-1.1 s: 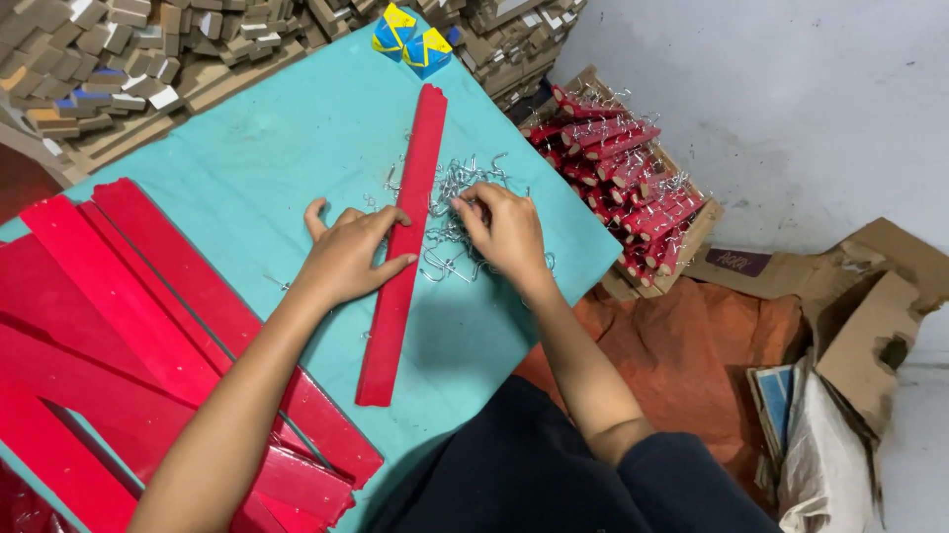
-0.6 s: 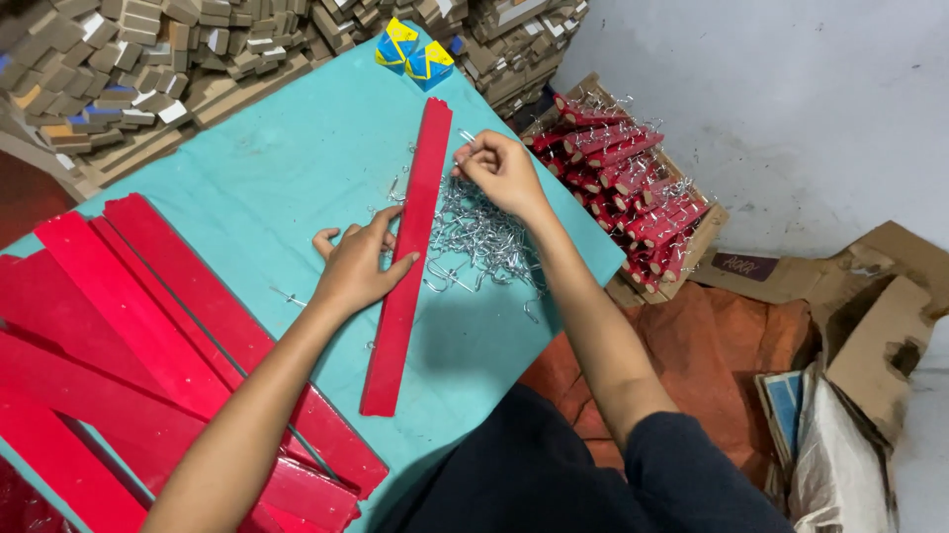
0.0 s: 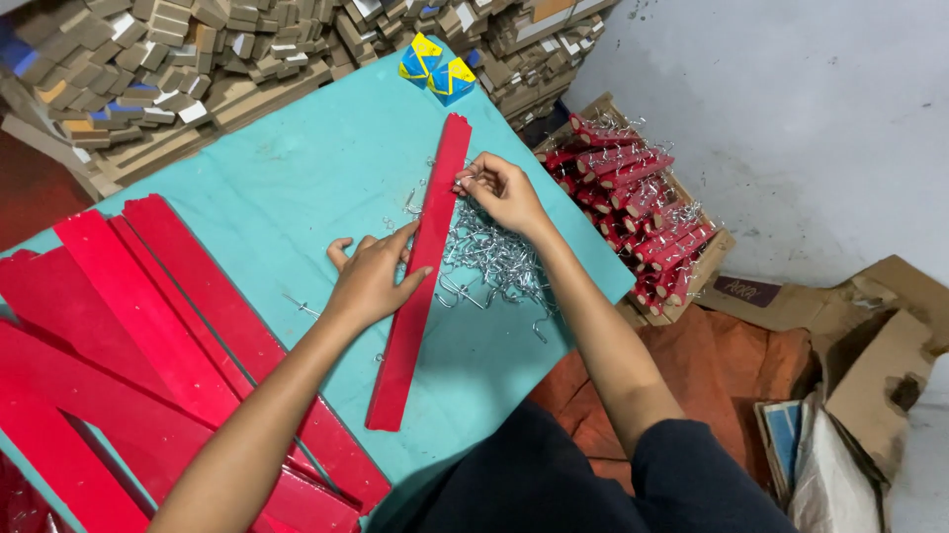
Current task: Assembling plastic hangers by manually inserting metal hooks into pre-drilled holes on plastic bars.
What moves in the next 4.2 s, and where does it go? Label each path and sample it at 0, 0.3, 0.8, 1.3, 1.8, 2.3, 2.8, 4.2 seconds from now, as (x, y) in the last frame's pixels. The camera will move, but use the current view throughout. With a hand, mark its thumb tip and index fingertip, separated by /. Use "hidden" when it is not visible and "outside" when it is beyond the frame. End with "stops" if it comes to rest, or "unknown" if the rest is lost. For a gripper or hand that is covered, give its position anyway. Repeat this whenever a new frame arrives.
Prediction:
metal hanger hook: hidden hidden hidden hidden hidden hidden (475, 232) (459, 253)
left hand: (422, 276)/(413, 229) (422, 275)/(415, 228) (422, 276)/(415, 228) (421, 273)/(414, 225) (421, 274)/(414, 226) (420, 275)/(411, 221) (456, 278)/(457, 231) (447, 267)/(458, 274)
right hand: (461, 179)/(459, 173) (461, 184)/(462, 176) (448, 198)/(447, 188) (484, 222)/(482, 199) (496, 224)/(498, 213) (490, 241)/(501, 217) (485, 239)/(489, 226) (466, 235)/(480, 228)

